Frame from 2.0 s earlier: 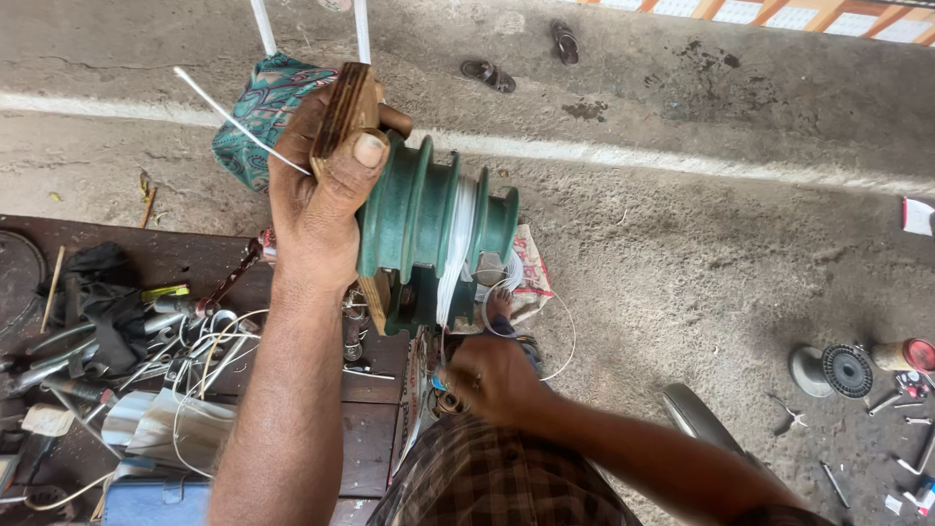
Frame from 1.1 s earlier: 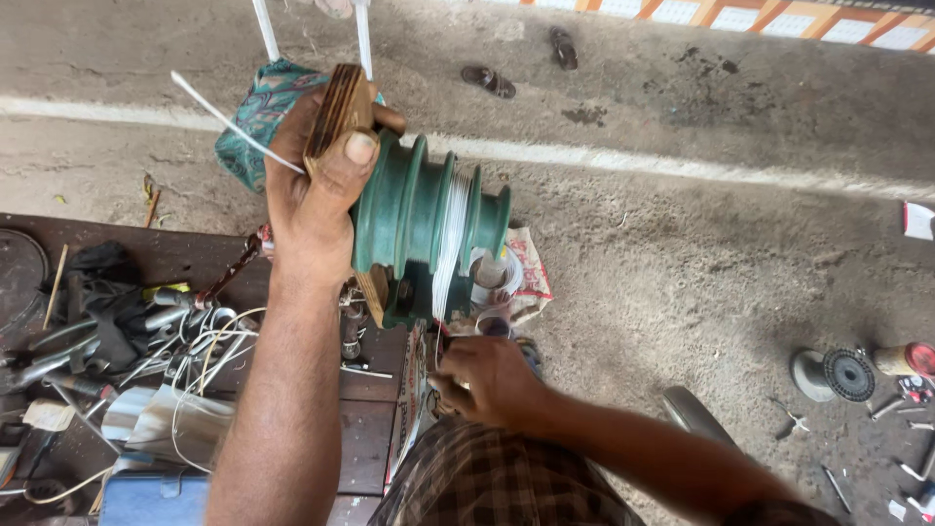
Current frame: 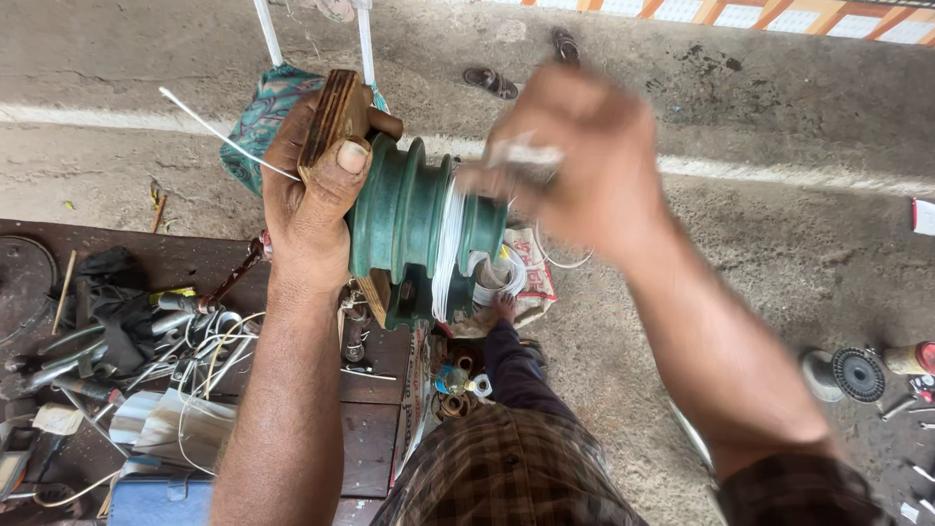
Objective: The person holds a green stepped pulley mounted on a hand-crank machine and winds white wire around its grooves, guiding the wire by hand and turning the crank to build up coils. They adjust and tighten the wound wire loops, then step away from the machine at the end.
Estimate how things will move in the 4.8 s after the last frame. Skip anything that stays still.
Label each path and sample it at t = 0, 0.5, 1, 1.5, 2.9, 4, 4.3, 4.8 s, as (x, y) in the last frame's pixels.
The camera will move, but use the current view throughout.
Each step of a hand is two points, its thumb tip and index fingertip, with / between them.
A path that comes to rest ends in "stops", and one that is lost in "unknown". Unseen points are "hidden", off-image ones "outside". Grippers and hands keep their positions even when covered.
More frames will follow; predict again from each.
right hand: (483, 176)/(513, 176) (444, 383)/(462, 387) (483, 213)/(494, 202) (473, 279)/(498, 282) (444, 348)/(459, 353) (467, 334)/(501, 335) (490, 213)/(486, 212) (492, 275)/(508, 283)

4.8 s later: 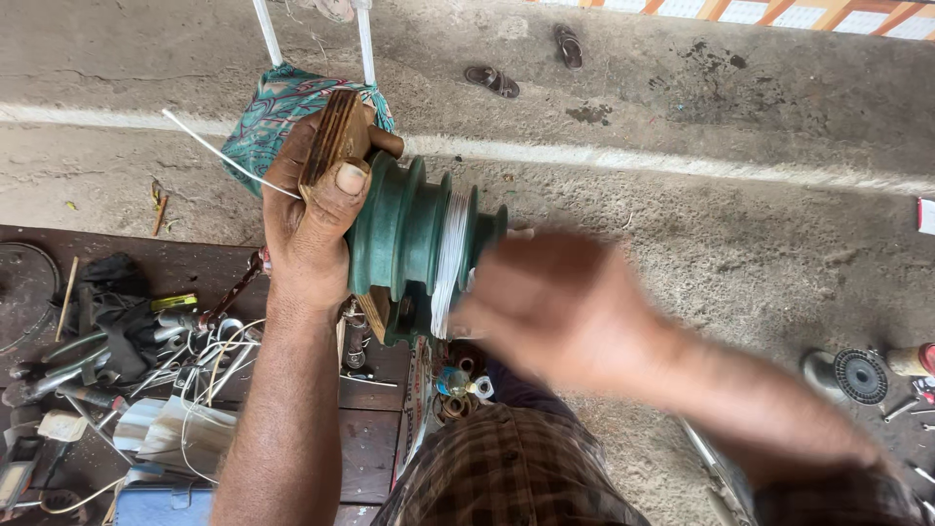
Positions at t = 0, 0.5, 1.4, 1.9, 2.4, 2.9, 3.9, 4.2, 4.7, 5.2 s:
left hand: (357, 181)/(362, 119) (363, 186)/(368, 121) (368, 177)/(371, 116) (369, 184)/(372, 122) (365, 184)/(367, 120) (372, 184)/(372, 123) (365, 181)/(368, 115) (363, 191)/(363, 114) (363, 191)/(365, 126) (365, 204)/(368, 129)
right hand: (493, 290)/(509, 298) (457, 340)/(469, 357) (446, 389)/(461, 389) (485, 208)/(495, 203) (479, 309)/(508, 316) (467, 331)/(478, 341) (459, 373)/(479, 383) (496, 154)/(506, 164) (475, 370)/(501, 380) (469, 319)/(478, 326)

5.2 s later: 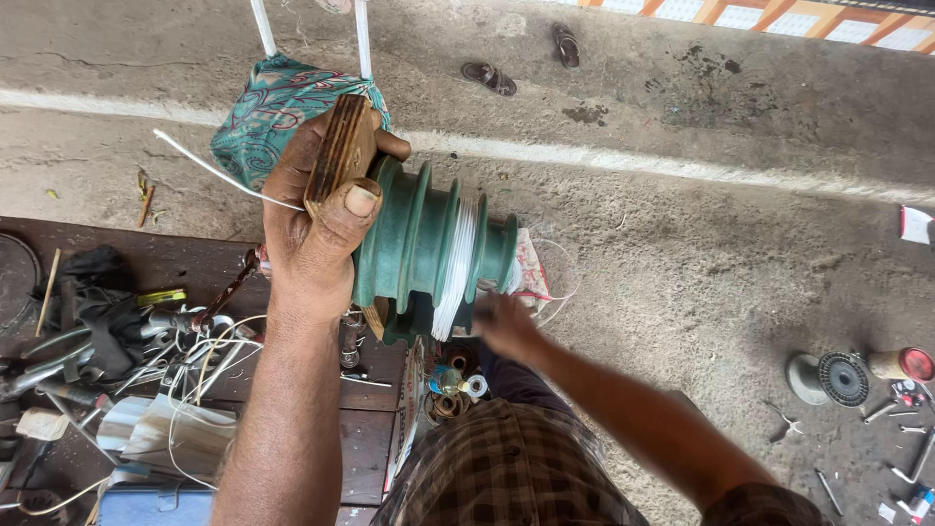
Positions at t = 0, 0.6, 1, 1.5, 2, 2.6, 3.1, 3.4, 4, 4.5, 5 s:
green stepped pulley on plywood plate: (416, 248) (416, 246) (420, 246) (421, 249) (418, 244) (423, 230) (423, 229) (419, 233) (412, 235) (402, 234) (394, 231)
white winding wire: (457, 269) (455, 270) (462, 273) (462, 272) (458, 268) (458, 269) (457, 269) (457, 268) (452, 262) (445, 253) (433, 271)
left hand: (371, 205)/(371, 126) (370, 197)/(369, 121) (375, 189)/(374, 116) (393, 184)/(387, 131) (396, 182)/(370, 115) (398, 321)/(395, 299) (373, 316)/(381, 309) (525, 413)/(548, 424) (450, 324)/(440, 304) (466, 272)/(470, 269) (388, 310)/(382, 306)
right hand: (465, 319)/(473, 326) (499, 148)/(516, 162) (460, 403)/(478, 396) (486, 191)/(517, 200) (481, 188)/(517, 197) (479, 190)/(518, 198) (481, 189)/(523, 205) (479, 189)/(517, 202) (471, 198)/(510, 209) (466, 200)/(507, 211) (447, 193)/(479, 201)

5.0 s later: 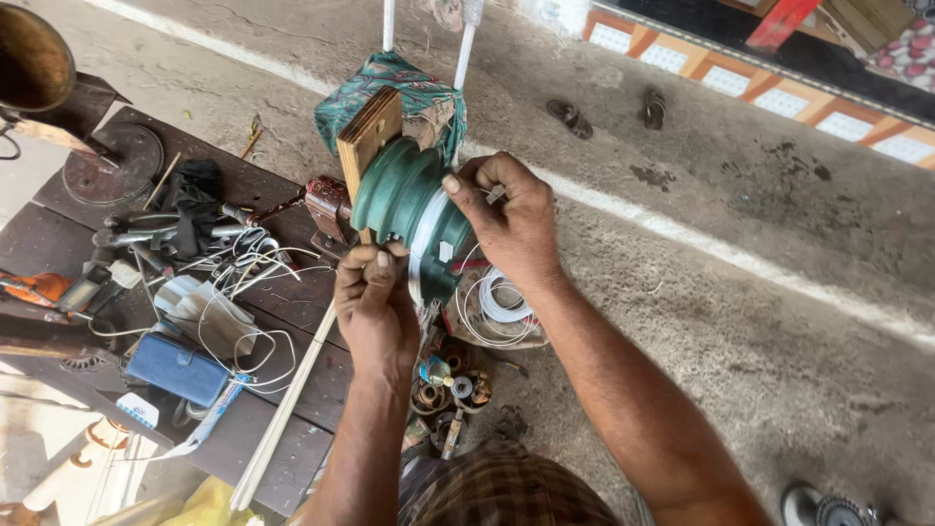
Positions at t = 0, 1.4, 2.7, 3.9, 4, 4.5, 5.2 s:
left hand: (382, 258)/(379, 252) (436, 258)/(432, 253) (396, 274)/(393, 265) (431, 288)/(441, 273) (439, 292)/(428, 257) (393, 281)/(419, 246) (315, 229)/(286, 193)
right hand: (449, 182)/(473, 196) (453, 176)/(477, 189) (455, 183)/(482, 199) (462, 186)/(492, 205) stops

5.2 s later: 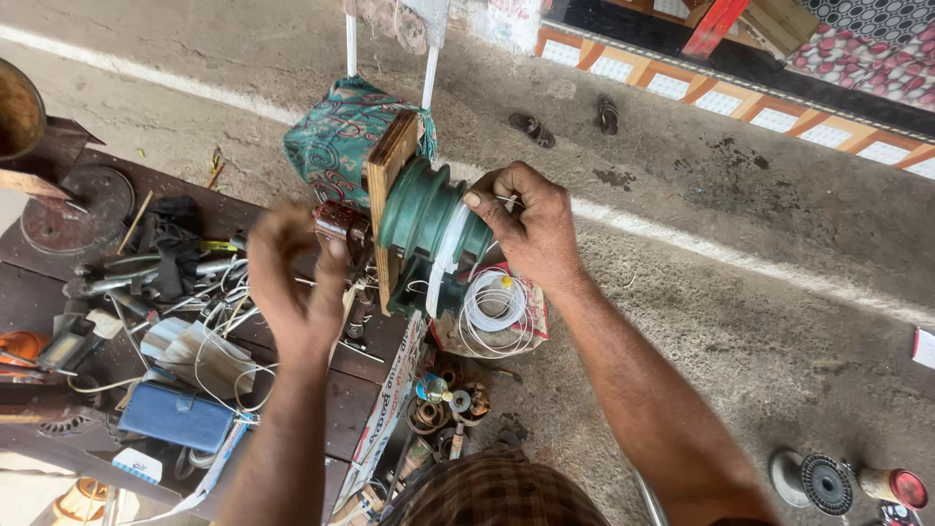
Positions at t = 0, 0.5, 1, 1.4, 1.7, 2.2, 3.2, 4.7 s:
green stepped pulley on plywood plate: (421, 219) (415, 222) (434, 228) (422, 226) (430, 231) (431, 232) (433, 236) (427, 227)
white winding wire: (446, 256) (427, 299) (457, 252) (463, 256) (462, 261) (470, 258) (454, 250) (449, 253)
left hand: (332, 253)/(301, 220) (457, 277)/(436, 163) (449, 270)/(445, 182) (420, 233)/(387, 129) (443, 146)/(428, 136) (441, 156)/(432, 137) (443, 151)/(430, 131) (443, 148)/(433, 131)
right hand: (471, 198)/(501, 208) (425, 224)/(444, 233) (482, 163)/(513, 159) (483, 204)/(483, 208) (478, 240)/(479, 243) (467, 266)/(465, 257) (484, 173)/(514, 176) (449, 240)/(495, 234)

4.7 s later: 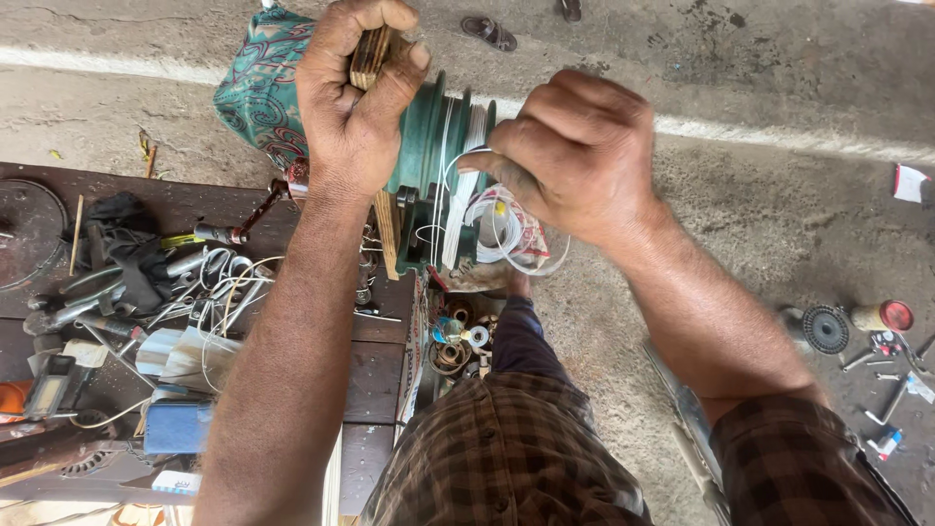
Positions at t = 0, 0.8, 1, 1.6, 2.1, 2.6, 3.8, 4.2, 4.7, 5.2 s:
white winding wire: (462, 190) (467, 187) (481, 192) (470, 185) (494, 185) (466, 195) (492, 188) (478, 156) (466, 176) (486, 194)
right hand: (459, 174)/(513, 154) (471, 13)/(482, 19) (474, 167)/(471, 158) (460, 261)/(497, 265) (488, 224)/(472, 242) (487, 156)/(517, 160) (469, 262)/(485, 237) (447, 232)/(458, 243) (494, 76)/(523, 61) (440, 310)/(449, 317)

